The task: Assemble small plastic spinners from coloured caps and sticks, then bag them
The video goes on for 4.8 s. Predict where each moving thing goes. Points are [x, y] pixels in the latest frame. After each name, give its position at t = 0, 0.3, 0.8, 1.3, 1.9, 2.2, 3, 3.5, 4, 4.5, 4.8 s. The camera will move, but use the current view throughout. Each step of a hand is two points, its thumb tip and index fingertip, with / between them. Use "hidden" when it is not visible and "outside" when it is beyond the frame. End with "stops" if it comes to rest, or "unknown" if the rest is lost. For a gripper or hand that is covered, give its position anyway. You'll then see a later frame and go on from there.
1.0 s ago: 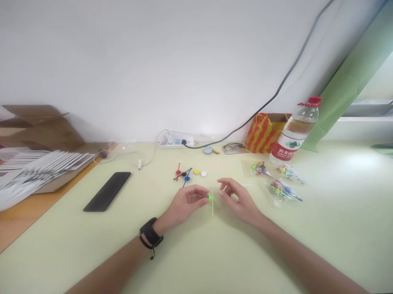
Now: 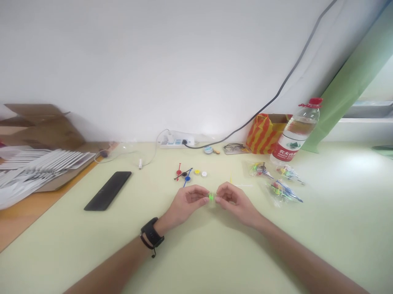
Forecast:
green plastic spinner: [211, 197] [213, 198] [211, 194] [209, 193] [209, 192] [209, 192] [210, 195] [211, 195] [208, 193] [203, 188] [201, 186]
left hand: [210, 200]/[209, 196] [211, 200]/[212, 197] [211, 200]/[210, 194] [209, 197]/[208, 191] [208, 196]/[208, 190] [207, 196]/[208, 190] [209, 198]/[210, 193] [209, 198]/[211, 193] [209, 198]/[209, 192] [204, 190]/[203, 184] [202, 188]/[201, 184]
right hand: [217, 199]/[218, 198] [214, 201]/[216, 199] [221, 194]/[222, 173] [224, 190]/[230, 208] [217, 203]/[209, 190] [219, 199]/[224, 171] [221, 193]/[220, 193] [219, 199]/[214, 192] [225, 194]/[236, 215] [233, 186]/[229, 179] [231, 191]/[226, 184]

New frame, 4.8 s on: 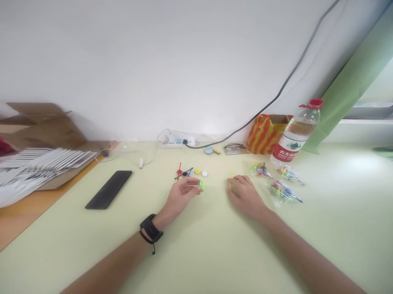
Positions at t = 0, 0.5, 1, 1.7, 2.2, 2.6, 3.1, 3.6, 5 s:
green plastic spinner: [201, 185] [193, 177] [189, 174] [188, 174] [188, 175] [190, 177] [200, 187] [200, 188] [204, 186]
yellow round cap: [198, 171] [198, 171] [198, 171] [198, 171] [197, 173] [205, 186] [207, 204] [207, 201] [207, 195]
yellow plastic stick: [231, 183] [229, 183] [221, 181] [201, 172] [202, 175] [212, 187] [216, 201] [217, 200] [210, 194]
left hand: [203, 187]/[201, 183] [192, 178]/[192, 175] [188, 176]/[186, 174] [190, 178]/[185, 176] [190, 178]/[184, 177] [194, 183]/[185, 180] [200, 190]/[202, 184] [200, 191]/[203, 190] [212, 202]/[212, 194]
right hand: [231, 191]/[227, 184] [228, 192]/[224, 184] [224, 183]/[220, 182] [211, 177]/[202, 176] [215, 184]/[202, 181] [227, 196]/[217, 200] [231, 206]/[222, 212] [230, 203]/[223, 208] [221, 196]/[220, 199]

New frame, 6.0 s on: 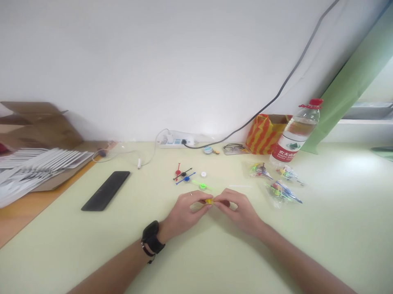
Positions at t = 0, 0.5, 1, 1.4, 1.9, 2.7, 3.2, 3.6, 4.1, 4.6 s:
yellow round cap: [209, 201] [209, 204] [212, 206] [210, 200] [209, 199] [203, 188] [204, 188] [199, 184] [203, 188] [196, 182]
yellow plastic stick: [209, 201] [210, 204] [213, 207] [212, 207] [210, 203] [205, 188] [205, 191] [199, 186] [204, 188] [196, 183]
left hand: [210, 207]/[215, 201] [210, 209]/[213, 205] [214, 210]/[217, 209] [211, 204]/[210, 199] [208, 200]/[207, 196] [204, 191]/[203, 186] [203, 192]/[203, 185] [199, 186]/[197, 179] [203, 192]/[201, 189] [197, 186]/[193, 185]
right hand: [217, 203]/[212, 205] [218, 202]/[215, 199] [219, 199]/[217, 196] [223, 200]/[216, 196] [225, 196]/[234, 217] [221, 200]/[233, 212] [221, 201]/[233, 212] [221, 201]/[234, 211] [221, 199]/[217, 181] [240, 177]/[244, 203]

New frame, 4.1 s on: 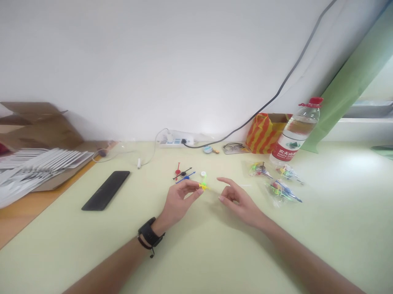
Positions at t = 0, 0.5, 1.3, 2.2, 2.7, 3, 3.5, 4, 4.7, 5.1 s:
yellow round cap: [203, 187] [195, 182] [193, 178] [196, 188] [198, 196] [198, 196] [198, 196] [199, 192] [200, 189] [202, 184]
yellow plastic stick: [204, 187] [196, 182] [194, 180] [195, 191] hidden hidden hidden [199, 194] [202, 193] [201, 185]
white round cap: [203, 173] [203, 173] [203, 173] [203, 173] [203, 173] [203, 173] [203, 173] [203, 173] [223, 185] [213, 206]
white plastic stick: hidden hidden hidden [240, 185] [224, 179] [215, 177] [213, 178] [214, 179] [233, 184] [222, 201]
left hand: [202, 192]/[201, 188] [196, 186]/[193, 184] [194, 182]/[191, 179] [192, 192]/[200, 185] [201, 199]/[206, 187] [202, 200]/[205, 190] [203, 201]/[206, 189] [197, 194]/[206, 189] [200, 198]/[202, 200] [202, 203]/[209, 190]
right hand: [220, 198]/[217, 181] [240, 176]/[244, 202] [234, 180]/[239, 198] [247, 187]/[244, 190] [235, 186]/[229, 188] [226, 191]/[216, 182] [222, 193]/[211, 181] [220, 193]/[212, 183] [240, 185]/[241, 191] [233, 200]/[234, 206]

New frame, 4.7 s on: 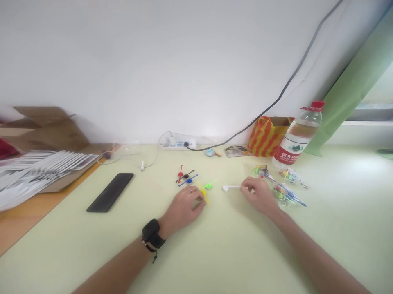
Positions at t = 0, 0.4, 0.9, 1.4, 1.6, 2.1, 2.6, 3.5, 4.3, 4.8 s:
yellow plastic stick: [204, 195] [204, 188] stops
white round cap: [225, 188] [216, 209] [209, 202] [213, 204] [213, 203] [212, 203] [210, 205] [213, 200] [213, 200] [215, 203]
white plastic stick: [235, 187] [225, 204] [216, 198] [211, 202] [210, 201] [208, 202] [207, 208] [214, 204] stops
left hand: [203, 201]/[205, 202] [205, 206]/[212, 193] [212, 208]/[211, 205] [217, 212]/[219, 203] [217, 210]/[219, 203] [215, 204]/[217, 204] [214, 208]/[212, 208] [214, 205]/[212, 199] [212, 203]/[211, 197] [216, 207]/[215, 201]
right hand: [243, 188]/[243, 194] [236, 203]/[237, 209] [226, 201]/[225, 206] [221, 203]/[219, 204] [224, 204]/[217, 203] [224, 210]/[211, 211] [220, 207]/[219, 209] [225, 202]/[228, 174] [230, 192]/[244, 219] [218, 205]/[218, 200]

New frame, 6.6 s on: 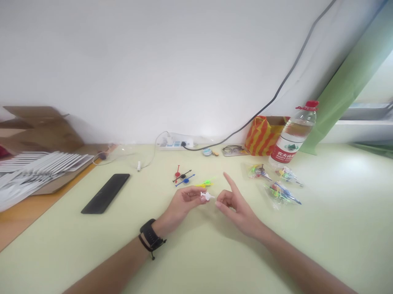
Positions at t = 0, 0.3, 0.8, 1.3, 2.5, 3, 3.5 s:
white round cap: [207, 196] [205, 194] [210, 199] [209, 198] [210, 200] [209, 200] [211, 204]
white plastic stick: [209, 196] [207, 194] [212, 201] [211, 199] [212, 204] [210, 200] [213, 208]
left hand: [206, 199]/[207, 192] [205, 197]/[205, 191] [209, 202]/[212, 197] [208, 201]/[210, 194] [208, 200]/[211, 198] [208, 200]/[209, 197] [211, 205]/[213, 201]
right hand: [217, 203]/[222, 175] [226, 194]/[239, 223] [215, 205]/[213, 201] [221, 201]/[215, 201] [219, 210]/[216, 182] [219, 200]/[225, 210] [215, 206]/[216, 210]

